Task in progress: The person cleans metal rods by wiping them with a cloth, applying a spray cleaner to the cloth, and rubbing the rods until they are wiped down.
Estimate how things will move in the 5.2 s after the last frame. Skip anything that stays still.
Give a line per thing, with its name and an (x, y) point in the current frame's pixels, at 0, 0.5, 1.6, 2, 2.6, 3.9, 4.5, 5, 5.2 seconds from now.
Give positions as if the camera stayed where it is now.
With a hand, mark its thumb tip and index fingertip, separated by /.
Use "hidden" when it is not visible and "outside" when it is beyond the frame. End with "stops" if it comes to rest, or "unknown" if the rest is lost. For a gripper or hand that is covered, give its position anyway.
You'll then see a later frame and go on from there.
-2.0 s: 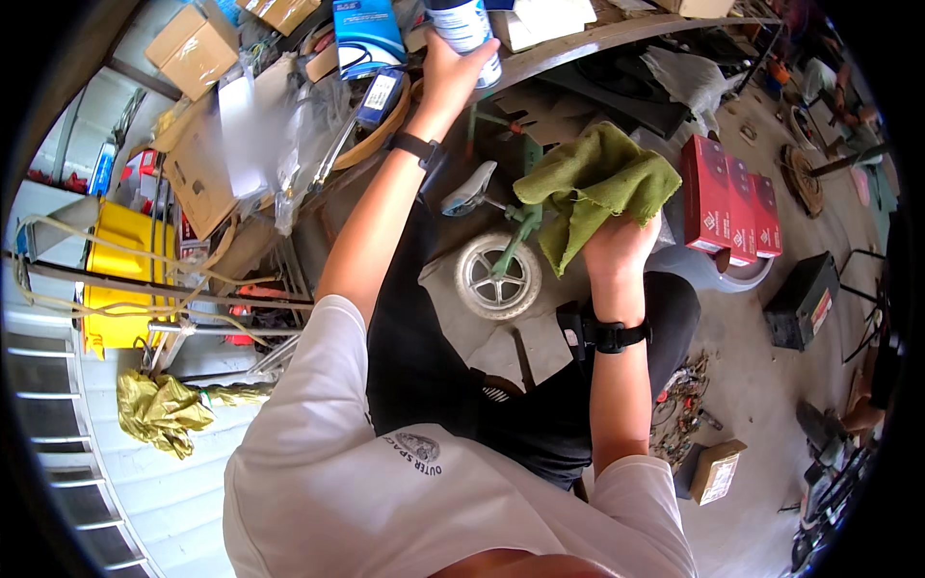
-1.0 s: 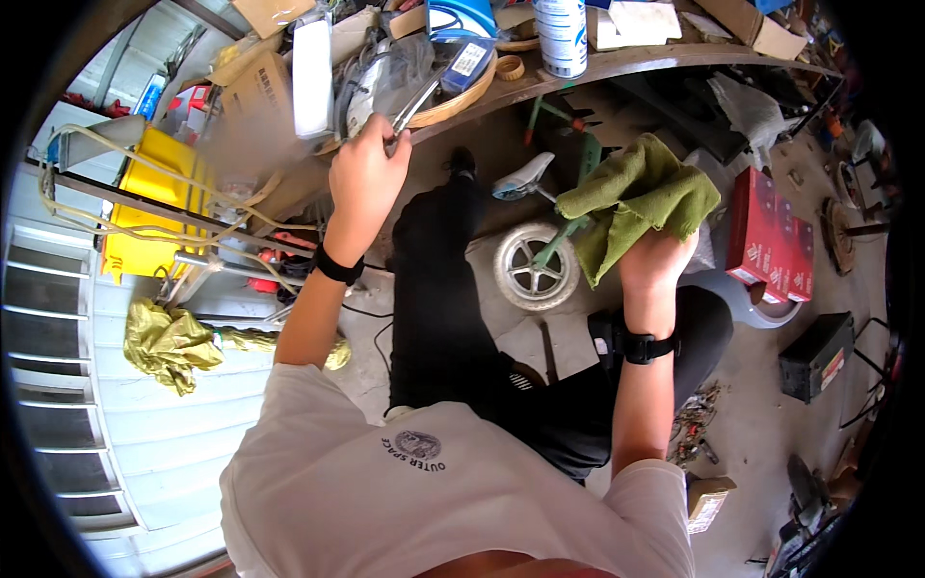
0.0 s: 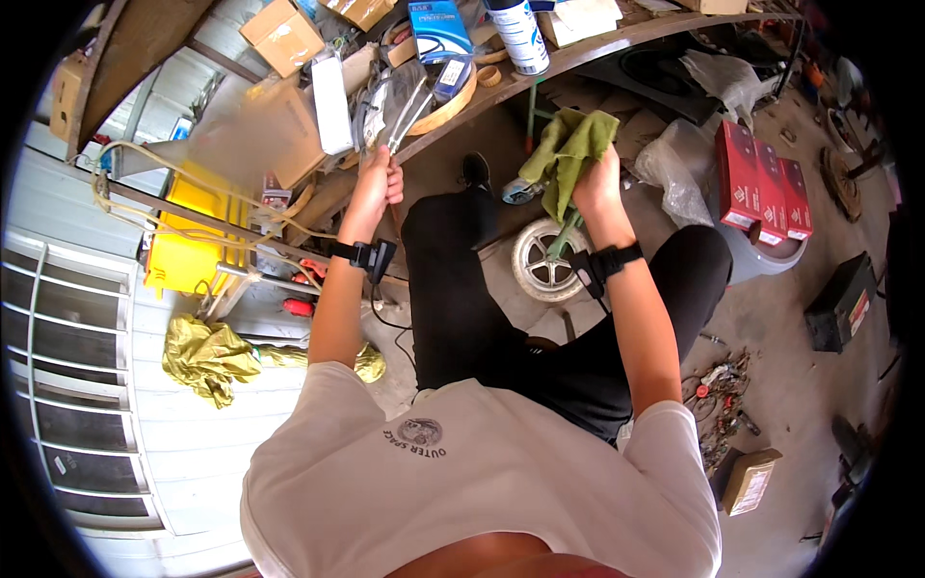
green cloth: (569, 153) (523, 162) (664, 175) (645, 173) (602, 181) (575, 236) (588, 210) (643, 181) (661, 181)
pair of brass-tipped metal rods: (405, 118) (426, 121) (597, 179) (593, 200) (600, 238) (574, 234) (575, 230) (618, 193) (616, 180)
left hand: (384, 145)/(392, 167) (388, 169)/(402, 194) (577, 187)/(568, 206) (578, 204)/(559, 223) (593, 247)/(568, 258) (578, 183)/(576, 200) (570, 173)/(566, 192) (603, 212)/(587, 234) (597, 202)/(589, 218)
right hand: (595, 125)/(567, 116) (542, 132)/(519, 130) (703, 146)/(680, 130) (679, 141)/(655, 131) (614, 142)/(595, 143) (563, 188)/(554, 194) (588, 171)/(573, 169) (681, 143)/(655, 139) (709, 148)/(680, 131)

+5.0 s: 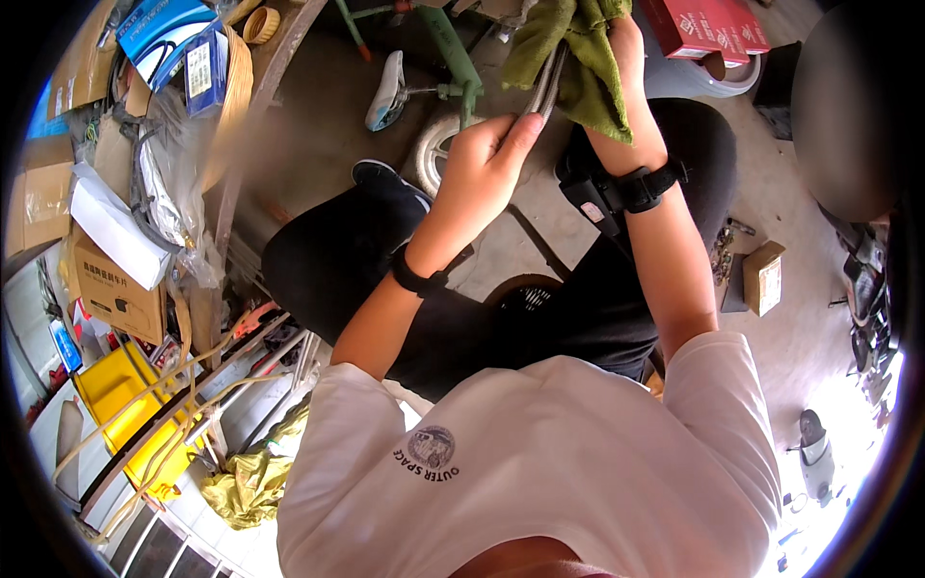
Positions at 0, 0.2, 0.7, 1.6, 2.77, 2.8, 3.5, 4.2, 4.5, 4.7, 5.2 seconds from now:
green cloth: (575, 55) (603, 47) (500, 41) (459, 74) (497, 59) (503, 60) (520, 58) (502, 79) (500, 90) (497, 89) (492, 103)
pair of brass-tipped metal rods: (545, 87) (535, 70) (398, 35) (507, 71) (490, 87) (491, 86) (502, 89) (493, 125) (490, 140) (489, 136) (483, 127)
left hand: (536, 123)/(522, 158) (521, 113)/(516, 138) (401, 81)/(435, 75) (492, 104)/(502, 129) (492, 105)/(491, 127) (496, 107)/(490, 133) (516, 113)/(505, 145) (432, 430)/(413, 387) (404, 404)/(384, 370) (422, 391)/(399, 359) (406, 388)/(373, 365)
right hand: outside outside (554, 30)/(504, 30) (539, 4)/(495, 19) (522, 20)/(496, 19) (528, 15)/(501, 16) (544, 12)/(516, 10) (536, 7)/(498, 15) (543, 19)/(504, 28) (528, 7)/(489, 21) (513, 18)/(479, 20)

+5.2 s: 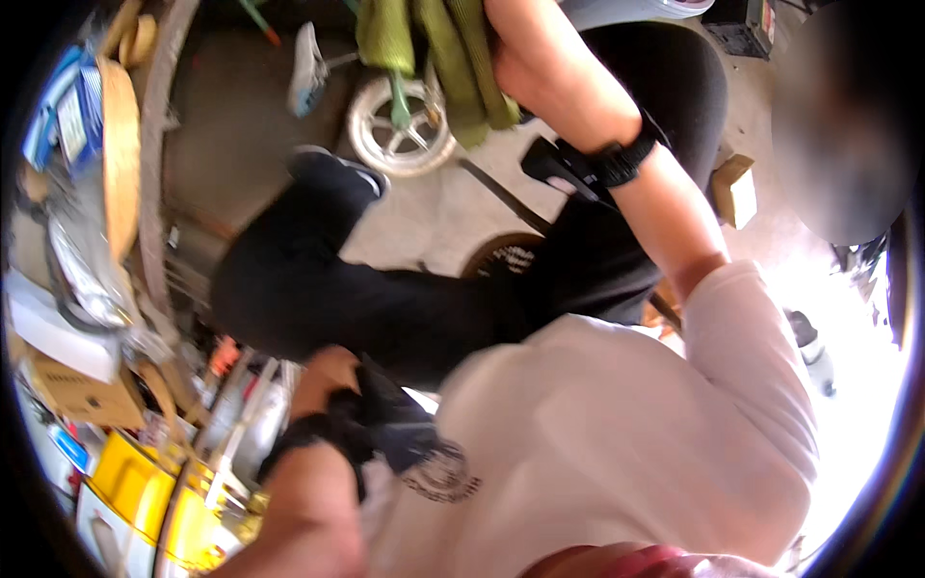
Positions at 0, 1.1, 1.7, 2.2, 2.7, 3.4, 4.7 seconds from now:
green cloth: (437, 58) (442, 47) (454, 28) outside outside outside (380, 154)
pair of brass-tipped metal rods: (431, 90) (438, 97) (443, 68) outside outside outside (245, 122)
left hand: (445, 515)/(397, 520) (450, 510)/(399, 552) outside (473, 25)/(448, 28) (499, 25)/(497, 33) (458, 36)/(463, 74) (111, 111)/(166, 103)
right hand: outside outside outside outside outside outside (364, 145)/(368, 177)

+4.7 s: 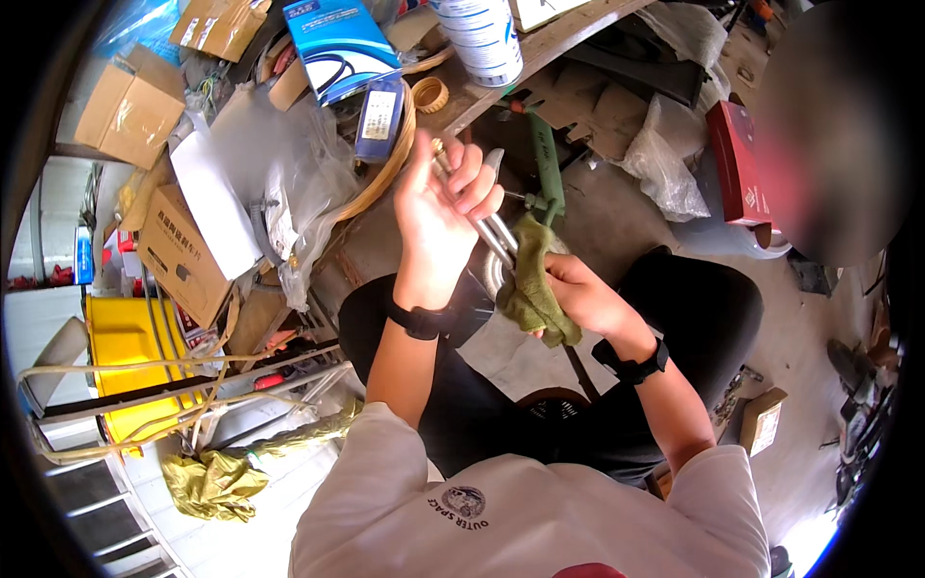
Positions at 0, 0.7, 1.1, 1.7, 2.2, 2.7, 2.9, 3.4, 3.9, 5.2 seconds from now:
green cloth: (535, 286) (535, 303) (543, 284) (554, 293) (596, 218) (547, 309) (545, 318) (544, 296) (553, 303) (527, 319)
pair of brass-tipped metal rods: (481, 217) (472, 254) (470, 244) (520, 250) (496, 226) (495, 238) (504, 219) (502, 229) (517, 229) (276, 132)
left hand: (407, 130)/(450, 167) (372, 165)/(401, 167) (363, 173)/(388, 183) (462, 217)/(492, 231) (379, 177)/(411, 191) (436, 168)/(461, 188) (479, 165)/(508, 165) (481, 159)/(504, 164) (485, 151)/(530, 174) (281, 99)/(279, 104)
right hand: (531, 275)/(519, 295) (531, 304)/(513, 311) (539, 269)/(517, 268) (554, 243)/(535, 247) (562, 237)/(565, 235) (528, 271)/(533, 290) (529, 263)/(530, 293) (531, 265)/(524, 283) (538, 266)/(529, 286) (509, 285)/(509, 302)

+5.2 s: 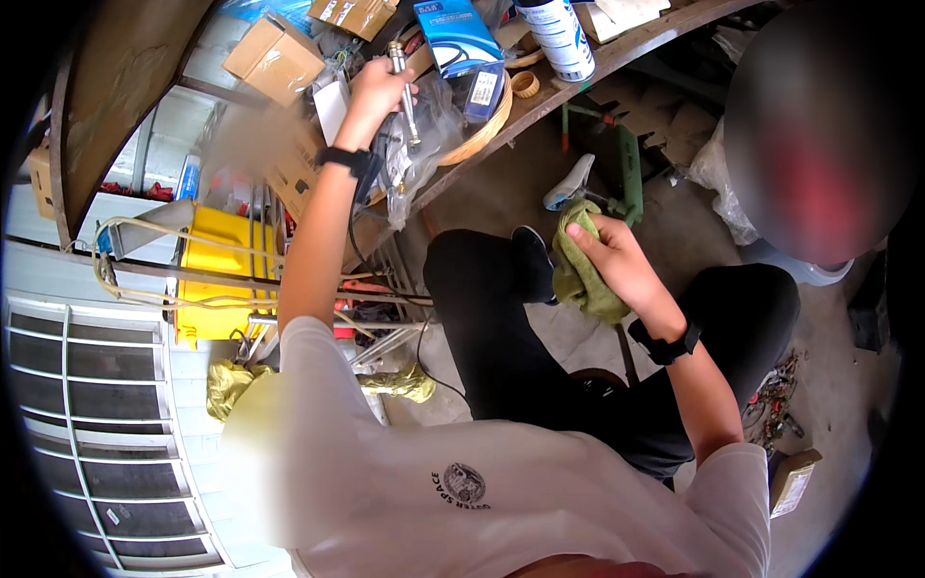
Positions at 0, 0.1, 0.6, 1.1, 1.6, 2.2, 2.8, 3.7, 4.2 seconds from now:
green cloth: (581, 263) (586, 263) (588, 264) (602, 257) (594, 193) (646, 199) (658, 194) (704, 199) (697, 197)
pair of brass-tipped metal rods: (405, 95) (416, 97) (432, 80) (436, 93) (441, 111) stops
single brass-tipped metal rod: hidden hidden hidden (456, 87) (430, 117) (658, 176) (685, 170) (670, 213) (663, 202)
left hand: (412, 71)/(409, 75) (422, 81)/(408, 76) (464, 112)/(459, 109) (450, 103)/(442, 98) (394, 157)/(403, 165) (617, 226)/(616, 222) (644, 221)/(646, 232) (633, 248)/(633, 241) (617, 218)/(622, 233)
right hand: (569, 228)/(569, 248) (573, 227)/(572, 246) (576, 226)/(568, 242) (593, 207)/(585, 225) (638, 190)/(627, 180) (668, 166)/(657, 148) (683, 187)/(673, 167) (728, 177)/(713, 164) (728, 170)/(711, 156)

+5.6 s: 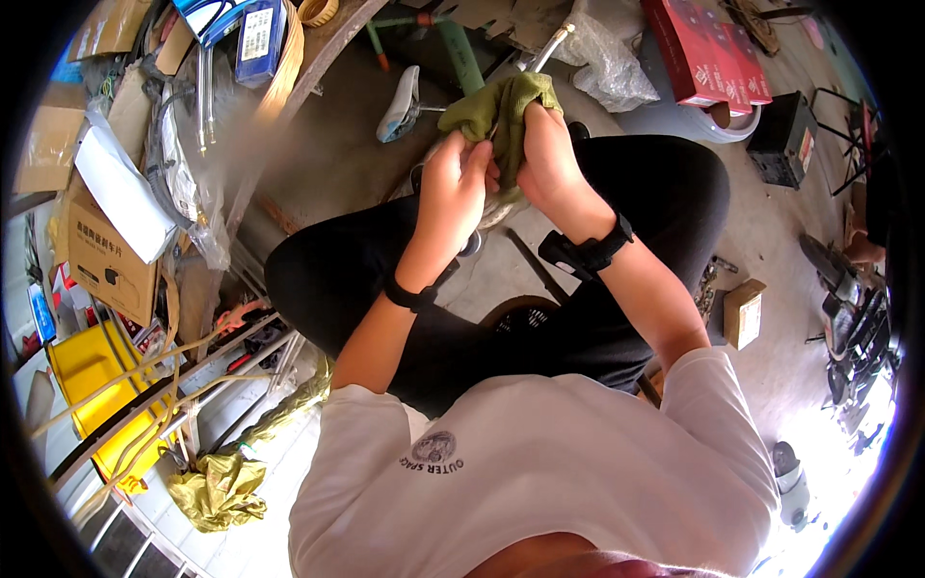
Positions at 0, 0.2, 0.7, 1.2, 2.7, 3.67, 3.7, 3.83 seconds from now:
green cloth: (500, 118) (535, 94) (487, 126) (455, 182) (471, 156) (478, 174) stops
single brass-tipped metal rod: (526, 78) (542, 97) (463, 71) (374, 124) (372, 116) (451, 123) (451, 121) (438, 117)
left hand: (490, 143)/(493, 152) (498, 147)/(503, 168) (415, 104)/(429, 99) (341, 102)/(377, 107) (316, 108)/(353, 107) (449, 121)/(475, 127) (448, 120)/(473, 127) (427, 115)/(454, 124)
right hand: (523, 107)/(502, 95) (566, 71)/(540, 57) (485, 124)/(467, 114) (459, 188)/(433, 179) (481, 132)/(458, 131) (468, 155)/(449, 151) stops

